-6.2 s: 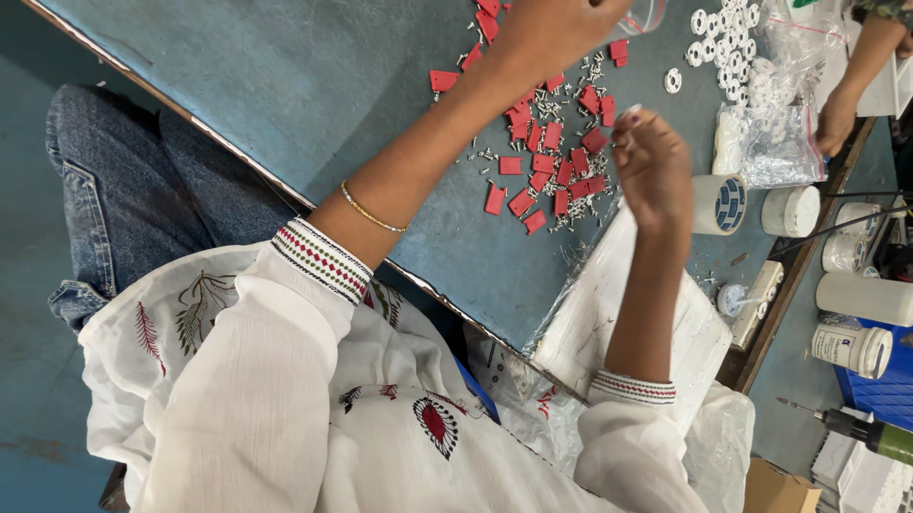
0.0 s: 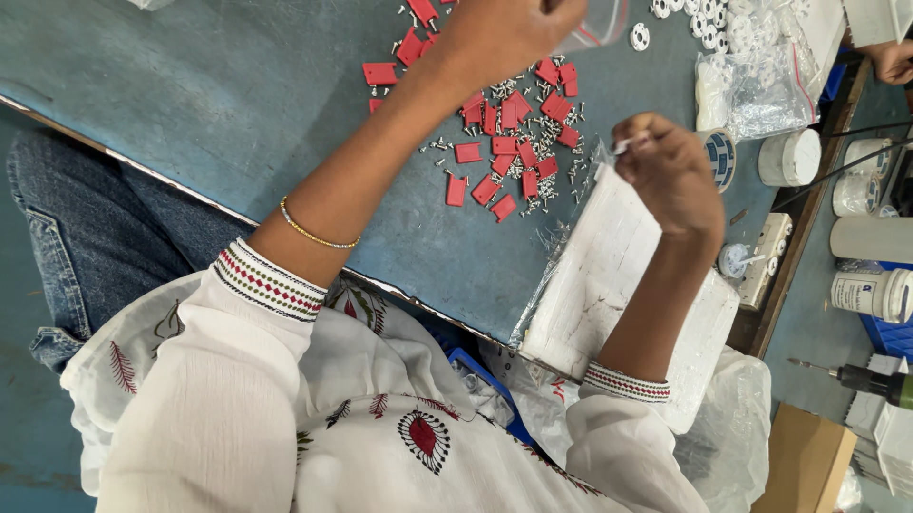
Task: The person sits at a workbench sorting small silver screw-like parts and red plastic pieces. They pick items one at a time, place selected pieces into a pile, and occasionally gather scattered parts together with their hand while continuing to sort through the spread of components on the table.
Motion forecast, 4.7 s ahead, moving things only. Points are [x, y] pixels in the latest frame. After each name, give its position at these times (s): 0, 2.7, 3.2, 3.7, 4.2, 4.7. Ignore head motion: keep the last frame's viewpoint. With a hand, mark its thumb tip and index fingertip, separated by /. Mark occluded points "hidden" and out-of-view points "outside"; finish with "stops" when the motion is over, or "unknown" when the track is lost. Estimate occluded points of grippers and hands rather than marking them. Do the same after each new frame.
small zip bag of white parts: [595, 23] hidden hidden [554, 10] [599, 95] [615, 96]
right hand: [633, 138]/[628, 146] [509, 48]/[505, 30] [513, 194]/[526, 109] [596, 102]/[608, 65] [639, 101]/[648, 92] [629, 113]/[650, 77]

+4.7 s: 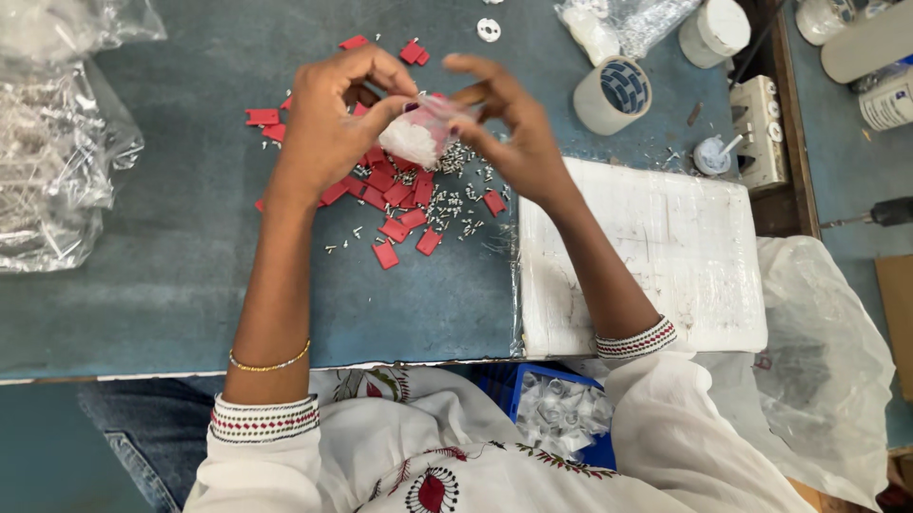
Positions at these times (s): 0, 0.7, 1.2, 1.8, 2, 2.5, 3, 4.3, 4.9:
small zip bag of white parts: [418, 133] [629, 80] [624, 89] stops
handful of red plastic pieces: hidden hidden hidden [435, 118] [422, 114] [416, 119] [408, 136] [405, 143] [432, 157]
handful of red plastic pieces: hidden hidden hidden [398, 110] [381, 93] [329, 80] [305, 91] hidden hidden
left hand: [413, 99]/[408, 89] [294, 43]/[300, 30] [413, 154]/[422, 108] [409, 115]/[405, 99] [382, 96]/[383, 76] [317, 54]/[325, 74] [295, 52]/[297, 84] [337, 200]/[309, 165] [315, 161]/[305, 161]
right hand: [456, 128]/[454, 91] [651, 75]/[653, 72] [438, 133]/[418, 91] [437, 132]/[436, 110] [434, 127]/[437, 115] [415, 127]/[422, 126] [405, 141]/[418, 141] [385, 147]/[395, 142] [397, 132]/[389, 143]

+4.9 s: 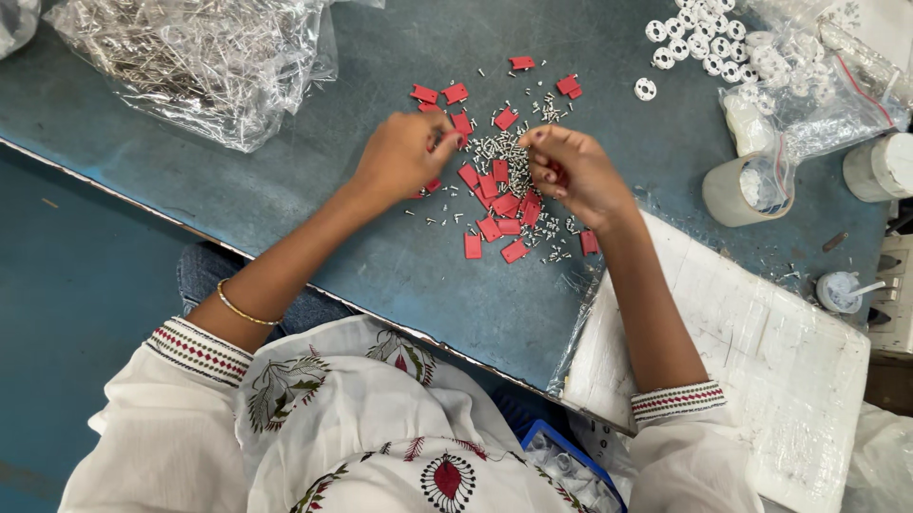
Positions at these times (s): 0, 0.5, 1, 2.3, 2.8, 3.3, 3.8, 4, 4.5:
handful of red plastic pieces: [556, 172] [526, 172] [560, 159] [543, 167] [559, 194] [554, 189] [574, 175] [581, 173] [562, 156]
handful of red plastic pieces: hidden [430, 123] hidden [387, 147] [478, 193] [509, 202] [507, 201] [505, 186] [500, 147]
left hand: [454, 140]/[446, 138] [437, 99]/[428, 122] [396, 134]/[405, 142] [409, 118]/[391, 143] [503, 206]/[498, 194] [517, 212]/[506, 199] [511, 208]/[505, 189] [512, 199]/[502, 193] [510, 131]/[508, 143]
right hand: [535, 140]/[523, 147] [505, 178]/[501, 152] [574, 112]/[562, 142] [530, 153]/[533, 160] [543, 214]/[534, 190] [547, 205]/[552, 192] [556, 188]/[561, 181] [559, 168]/[563, 170] [554, 128]/[552, 147]

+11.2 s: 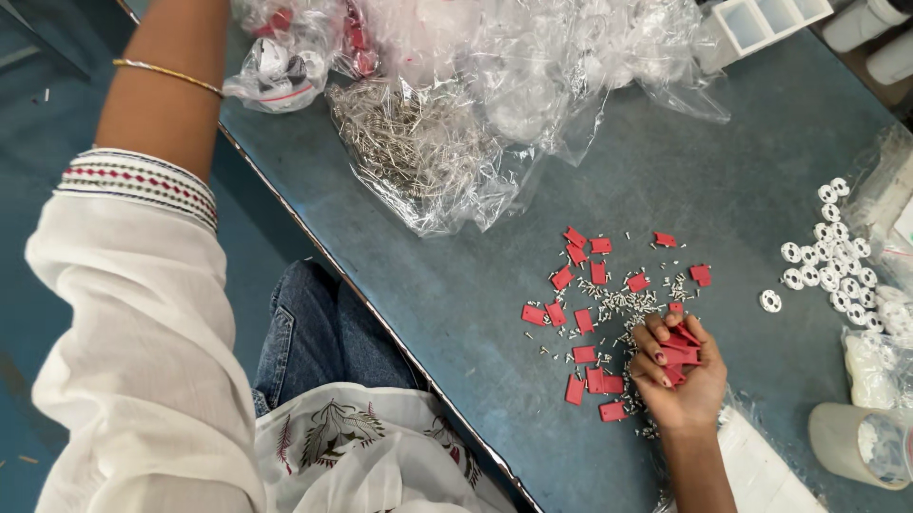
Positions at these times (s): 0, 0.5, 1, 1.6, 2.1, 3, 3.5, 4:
handful of red plastic pieces: [679, 352] [676, 355] [681, 361] [762, 383] [856, 396] [877, 398] [770, 298] hidden
clear bag of red pieces: [277, 20] hidden hidden hidden [656, 277] [716, 266] [763, 258] [752, 272]
right hand: [694, 320]/[677, 327] [692, 322]/[676, 329] [699, 328]/[682, 334] [782, 341]/[764, 353] [902, 374]/[871, 375] outside/[886, 368] [788, 241]/[752, 247] [685, 335]/[714, 294]

